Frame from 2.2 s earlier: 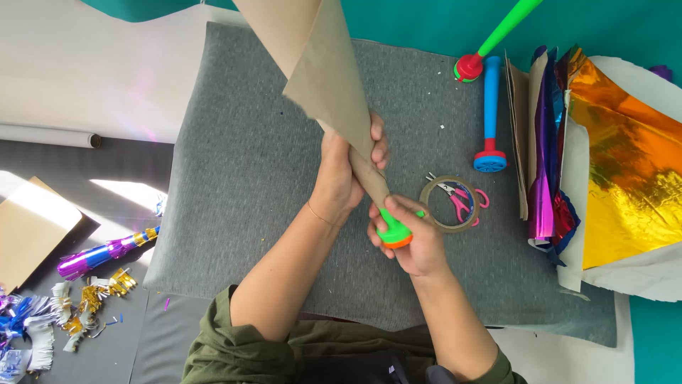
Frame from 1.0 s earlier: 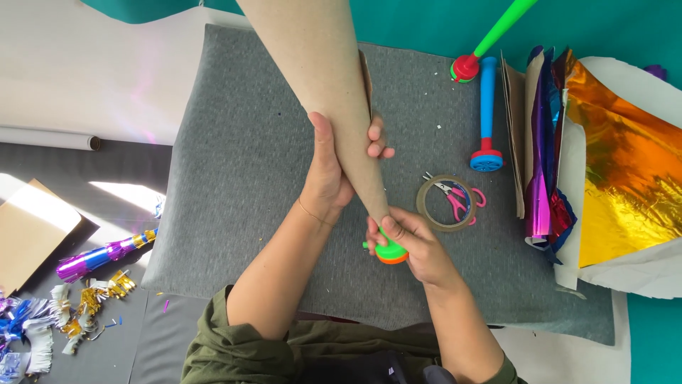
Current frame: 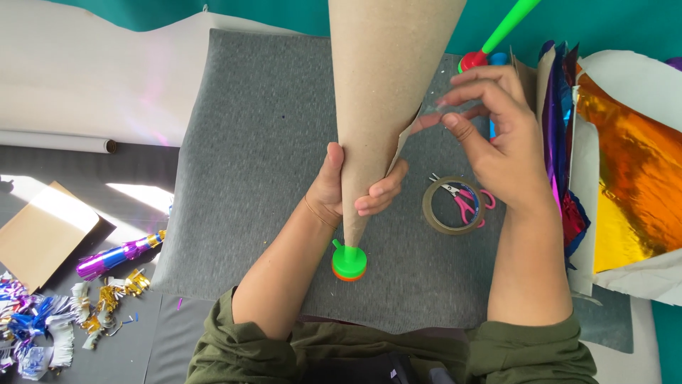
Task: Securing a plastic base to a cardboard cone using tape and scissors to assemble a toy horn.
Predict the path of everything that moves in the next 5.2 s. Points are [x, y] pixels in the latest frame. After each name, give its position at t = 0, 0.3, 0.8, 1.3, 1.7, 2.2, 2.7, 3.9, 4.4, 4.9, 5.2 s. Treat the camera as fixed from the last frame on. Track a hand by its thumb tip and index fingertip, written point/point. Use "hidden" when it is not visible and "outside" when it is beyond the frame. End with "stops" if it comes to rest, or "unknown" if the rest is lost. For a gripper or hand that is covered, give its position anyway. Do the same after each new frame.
cardboard cone horn with green and orange base: [373, 107] [392, 108] [325, 104] [323, 104] [307, 105] [301, 104] [297, 105] [292, 101] [293, 100] [330, 107] [305, 110]
strip of clear tape: [433, 111] [446, 116] [450, 127] [387, 156] [384, 162] [387, 162] [373, 180] hidden hidden hidden hidden
left hand: [328, 150]/[422, 129] [335, 155]/[434, 138] [317, 111]/[364, 99] [330, 142]/[375, 129] [302, 159]/[361, 140] [300, 181]/[355, 152] [303, 181]/[352, 149] [293, 165]/[344, 142] [299, 161]/[346, 137] [355, 152]/[384, 117] [299, 154]/[355, 116]
right hand: [445, 112]/[444, 105] [452, 118]/[456, 117] [472, 124]/[470, 125] [400, 149]/[391, 154] [398, 157]/[389, 169] [394, 165]/[389, 179] [379, 184]/[375, 184] [352, 208]/[353, 183] [348, 203]/[352, 170] [354, 203]/[355, 159] [351, 213]/[329, 198]

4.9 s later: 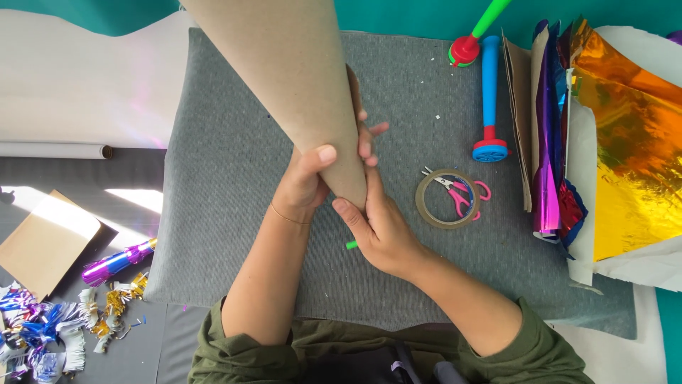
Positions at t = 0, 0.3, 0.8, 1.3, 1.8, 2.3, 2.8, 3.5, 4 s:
cardboard cone horn with green and orange base: [309, 107] [282, 111] [354, 108] [320, 105] [281, 99] [329, 130] [345, 145] [313, 120] [296, 116]
roll of clear tape: [447, 198] [447, 198] [447, 198] [424, 167] stops
left hand: [336, 153]/[366, 113] [276, 159]/[334, 115] [363, 171]/[340, 94] [329, 118]/[302, 78] [352, 136]/[326, 104] [332, 195]/[371, 105] [370, 204]/[402, 176] [358, 146]/[345, 125] [339, 141]/[327, 123]
right hand: [341, 203]/[341, 158] [339, 213]/[316, 199] [411, 220]/[425, 160] [408, 186]/[414, 144] [379, 205]/[399, 148] [387, 258]/[370, 252] [403, 230]/[379, 262] [380, 264]/[385, 206] [371, 259]/[381, 212]

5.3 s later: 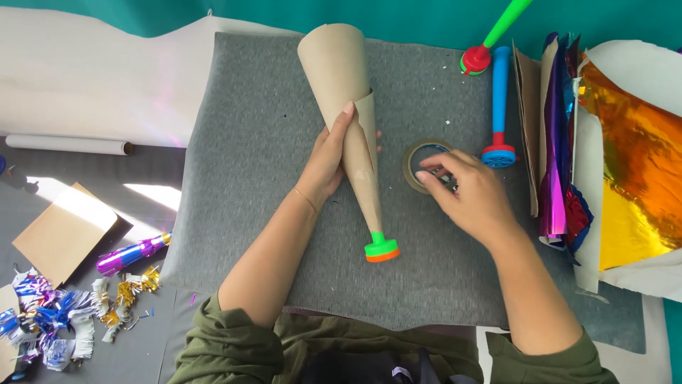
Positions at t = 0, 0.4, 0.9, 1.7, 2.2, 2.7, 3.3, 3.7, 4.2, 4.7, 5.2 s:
roll of clear tape: [430, 166] [430, 166] [430, 166] [438, 133] [424, 149] [419, 173] [396, 197] [395, 206] [384, 207] stops
pink-handled scissors: [451, 181] [451, 181] [451, 181] [451, 181] [451, 181] [451, 181] [451, 181] [459, 192] [458, 218] [431, 212] [432, 210]
left hand: [352, 100]/[360, 112] [362, 107]/[368, 115] [372, 120]/[335, 113] [355, 120]/[329, 89] [403, 151]/[395, 130] [401, 153]/[397, 155] [424, 215]/[415, 169] [419, 219]/[421, 175] [414, 223]/[415, 174] [414, 226]/[417, 187] [416, 229]/[418, 186]
right hand: [425, 176]/[423, 167] [370, 181]/[363, 176] [383, 180]/[388, 178] [460, 157]/[457, 149] [435, 174]/[433, 165] [426, 196]/[426, 189] [426, 226]/[418, 217] [477, 215]/[475, 199] [459, 233]/[465, 209] [443, 243]/[437, 202] [451, 225]/[435, 204]

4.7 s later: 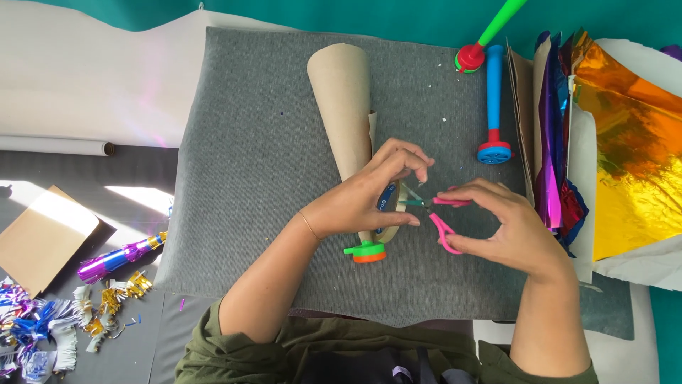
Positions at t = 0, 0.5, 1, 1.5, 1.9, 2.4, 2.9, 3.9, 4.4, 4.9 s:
cardboard cone horn with green and orange base: [348, 134] [348, 134] [348, 134] [348, 134] [348, 134] [348, 134] [348, 134] [382, 133] [397, 152] [397, 153]
roll of clear tape: [392, 207] [393, 208] [390, 207] [390, 207] [408, 197] [446, 187] stops
pink-handled scissors: [433, 210] [433, 207] [454, 189] [462, 190] [472, 190] [493, 191] stops
strip of clear tape: hidden [415, 178] [434, 178] [432, 174] [423, 161] [415, 154] [406, 157] [395, 138] [408, 142] [407, 131]
left hand: [420, 224]/[423, 185] [421, 227]/[424, 184] [416, 225]/[423, 168] [417, 222]/[423, 158] [419, 219]/[411, 149] [406, 186]/[406, 150] [373, 136]/[341, 94] [404, 163]/[365, 102] [409, 177]/[383, 125] [414, 175]/[387, 123]
right hand: [445, 240]/[438, 199] [453, 222]/[436, 201] [461, 213]/[475, 201] [419, 201]/[422, 184] [415, 186]/[425, 179] [432, 155]/[421, 155] [410, 158]/[412, 156] [409, 148]/[403, 137] [411, 148]/[411, 141] [406, 142]/[408, 132]

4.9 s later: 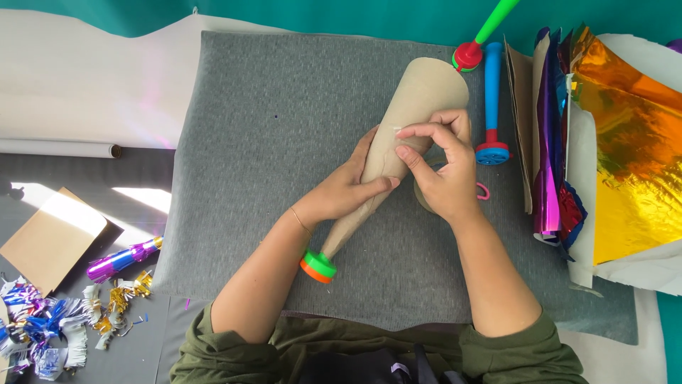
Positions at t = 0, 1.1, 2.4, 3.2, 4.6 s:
cardboard cone horn with green and orange base: [390, 155] [390, 154] [399, 143] [270, 91] [374, 126]
strip of clear tape: [400, 133] [407, 133] [407, 134] [270, 76] [373, 103]
left hand: [405, 178]/[381, 124] [402, 185]/[380, 119] [408, 177]/[386, 119] [273, 93]/[270, 74] [386, 153]/[344, 118]
right hand: [398, 144]/[400, 134] [398, 144]/[430, 106] [405, 133]/[440, 121] [358, 193]/[357, 180] [446, 174]/[442, 156]

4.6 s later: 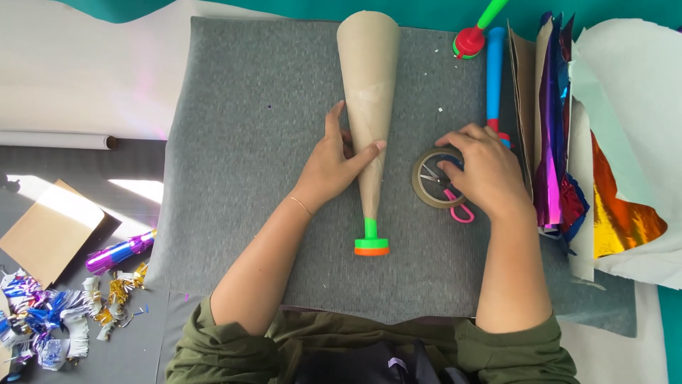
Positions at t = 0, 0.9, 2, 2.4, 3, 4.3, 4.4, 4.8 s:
cardboard cone horn with green and orange base: [369, 117] [413, 119] [382, 113] stops
roll of clear tape: [441, 177] [422, 160] [404, 136] [382, 128] [399, 123] [406, 168] stops
strip of clear tape: [369, 93] hidden hidden hidden hidden [387, 94] stops
left hand: [382, 145]/[339, 108] [403, 172]/[410, 166] [395, 176]/[402, 162] [388, 168]/[391, 150] [388, 170]/[394, 151] [393, 192]/[408, 180] [391, 189]/[405, 178] [383, 197]/[397, 188]
right hand: [444, 165]/[440, 147] [432, 131]/[435, 125] [425, 132]/[433, 101] [400, 147]/[393, 128] [415, 147]/[404, 132] [419, 143]/[414, 149] [424, 143]/[415, 149] [435, 139]/[440, 140]

